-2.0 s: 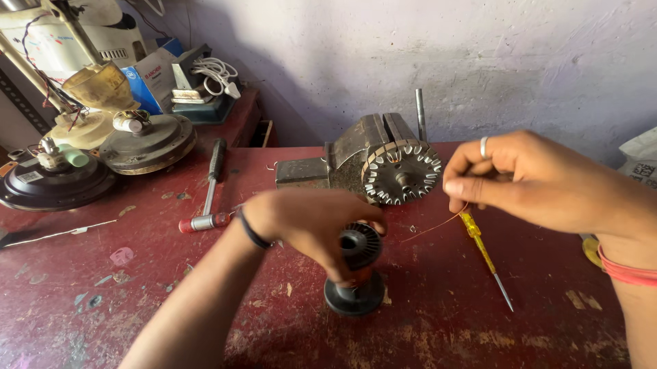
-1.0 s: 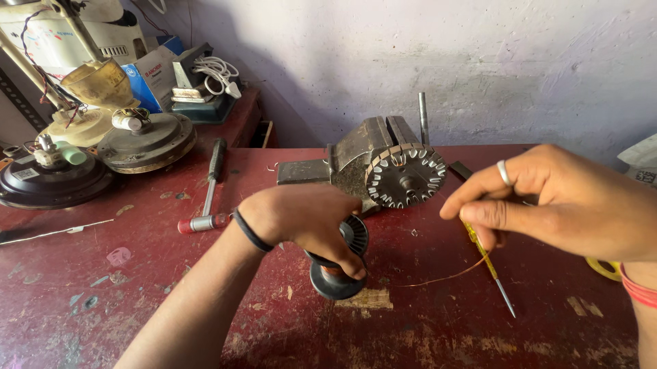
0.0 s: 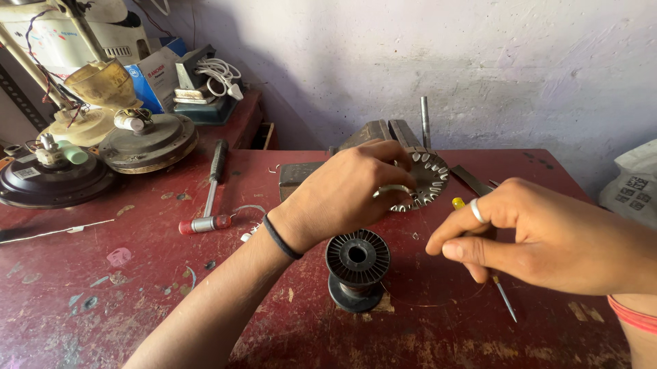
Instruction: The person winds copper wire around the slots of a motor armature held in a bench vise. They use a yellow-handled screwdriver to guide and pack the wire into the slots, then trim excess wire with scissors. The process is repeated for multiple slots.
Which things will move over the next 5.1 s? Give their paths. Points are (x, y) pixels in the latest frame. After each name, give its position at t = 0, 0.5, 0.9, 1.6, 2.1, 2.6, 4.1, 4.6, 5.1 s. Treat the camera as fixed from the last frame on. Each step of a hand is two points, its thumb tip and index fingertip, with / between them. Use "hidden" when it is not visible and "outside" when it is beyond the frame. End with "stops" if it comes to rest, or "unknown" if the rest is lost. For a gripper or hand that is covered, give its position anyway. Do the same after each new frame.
thin copper wire strand: (476, 291) (456, 232) (451, 228) (398, 173) (399, 162) (396, 165) (430, 202) (436, 227) (452, 235)
left hand: (409, 202)/(419, 185) (398, 173)/(386, 156) (401, 180)/(391, 163) (374, 175)/(402, 148) (393, 158)/(394, 148) (383, 170)/(394, 153) (404, 180)/(396, 155) stops
right hand: (447, 253)/(434, 248) (452, 171)/(454, 161) (441, 165)/(445, 161) (406, 180)/(403, 167) (404, 171)/(406, 165) (402, 177)/(405, 168) (429, 174)/(426, 168) (424, 188)/(422, 186) (437, 200)/(434, 203)

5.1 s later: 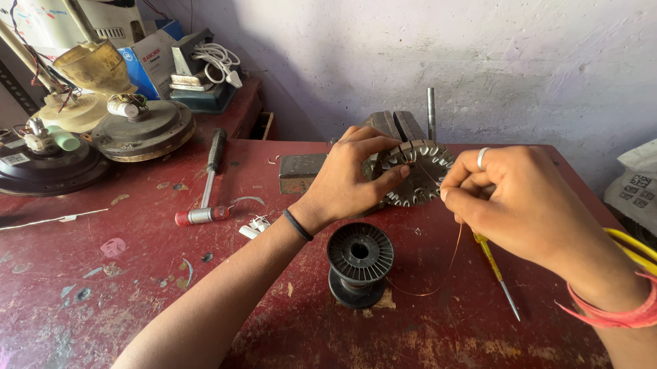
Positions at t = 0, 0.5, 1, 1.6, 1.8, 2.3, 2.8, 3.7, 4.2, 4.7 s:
thin copper wire strand: (459, 232) (476, 247) (477, 249) (472, 254) (467, 262) (450, 214) (459, 230) (458, 153) (385, 214) (385, 214)
left hand: (406, 173)/(399, 148) (408, 174)/(401, 149) (409, 168)/(401, 148) (408, 163)/(397, 148) (407, 164)/(397, 151) (401, 172)/(398, 143) (404, 137)/(403, 131) (358, 163)/(356, 167) (364, 164)/(364, 165) (364, 163)/(363, 165)
right hand: (445, 194)/(441, 198) (461, 209)/(464, 213) (458, 216)/(464, 220) (455, 223)/(465, 228) (439, 238)/(448, 243) (469, 245)/(476, 244) (460, 197)/(452, 195) (470, 155)/(465, 146) (412, 164)/(391, 115) (413, 157)/(393, 117)

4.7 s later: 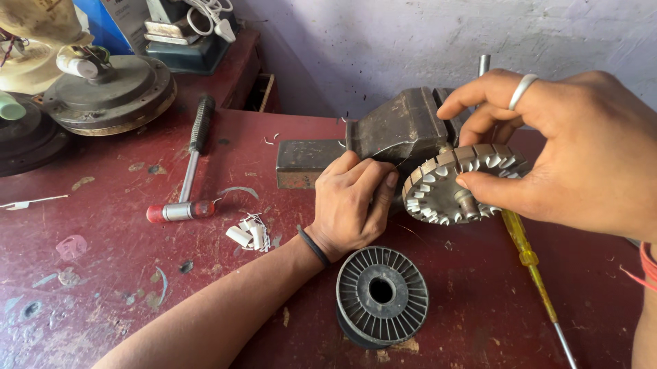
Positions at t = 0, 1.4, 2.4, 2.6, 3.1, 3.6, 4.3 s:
yellow-handled screwdriver: (536, 277) (536, 277) outside (633, 269) (583, 318) (587, 323) (580, 317)
left hand: (393, 174)/(392, 176) (387, 179)/(387, 185) stops
right hand: (470, 177)/(449, 114) (541, 306)/(585, 295) (543, 214)/(587, 201) (526, 219)/(556, 210) (489, 240)/(520, 239) (486, 237)/(526, 239) (494, 237)/(528, 231)

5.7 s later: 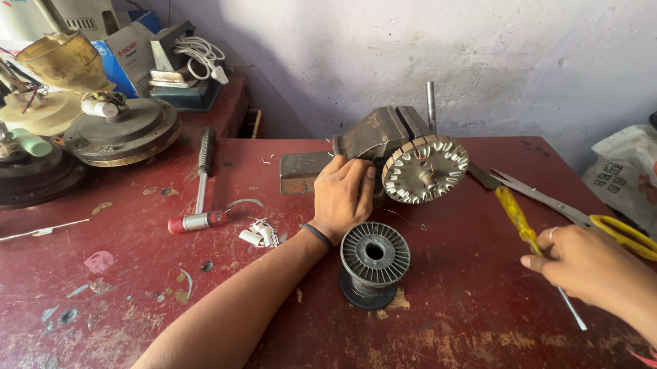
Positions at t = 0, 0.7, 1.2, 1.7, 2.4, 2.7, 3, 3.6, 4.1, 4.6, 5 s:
thin copper wire strand: (396, 212) (428, 172) (425, 163) (413, 139) (452, 197) (458, 196) (467, 175) (424, 158) (436, 158) (427, 154) (421, 162)
yellow-handled screwdriver: (535, 246) (525, 256) stops
left hand: (372, 168)/(371, 173) (371, 168)/(371, 174) (370, 168)/(369, 172) (370, 168)/(369, 173) (404, 155)/(411, 148) (456, 207)/(468, 186) (447, 180)/(447, 174) (432, 161)/(433, 157) (436, 164)/(438, 157) (433, 166)/(437, 145) (433, 175)/(436, 155)
right hand: (524, 264)/(544, 261) (431, 182)/(442, 171) (432, 161)/(438, 156) (414, 122)/(412, 125) (465, 208)/(467, 201) (469, 207)/(474, 201) (500, 179)/(502, 176) (442, 160)/(437, 158) (478, 147)/(474, 136) (449, 158)/(442, 150) (444, 164)/(439, 156)

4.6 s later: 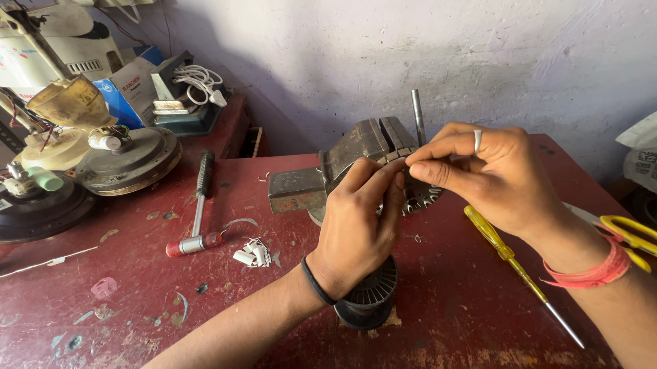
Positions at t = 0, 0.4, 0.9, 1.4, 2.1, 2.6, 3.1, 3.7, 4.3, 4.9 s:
thin copper wire strand: (407, 166) (402, 174) (405, 166) (405, 169) (419, 173) (424, 179) (421, 178) (421, 181) stops
left hand: (399, 182)/(403, 160) (402, 191)/(403, 170) (403, 185)/(405, 163) (409, 183)/(407, 169) (408, 185)/(409, 176) (416, 192)/(417, 179) (414, 192)/(412, 179) (414, 194)/(411, 183) stops
right hand: (418, 172)/(411, 164) (412, 179)/(406, 171) (417, 170)/(408, 165) (414, 173)/(408, 169) (430, 174)/(424, 166) (433, 176)/(436, 176) (437, 179)/(432, 167) (444, 180)/(430, 179) (437, 188)/(436, 189) (437, 192)/(433, 185)

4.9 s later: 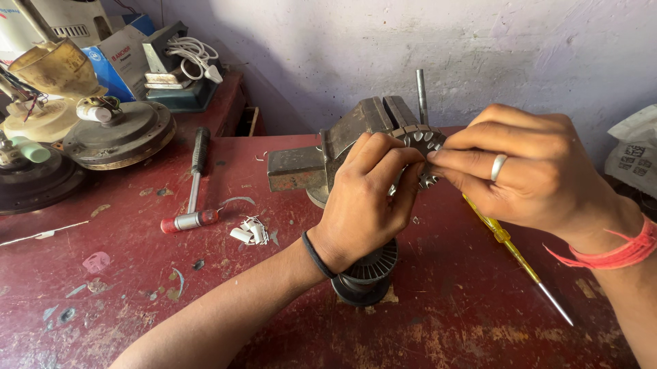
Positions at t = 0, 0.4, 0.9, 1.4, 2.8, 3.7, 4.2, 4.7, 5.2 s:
right hand: (441, 166)/(439, 157) (431, 165)/(440, 160) (450, 159)/(448, 151) (423, 161)/(430, 154) (445, 153)/(440, 146) (446, 159)/(442, 146) (430, 162)/(431, 171) (434, 160)/(431, 154) (437, 160)/(431, 164)

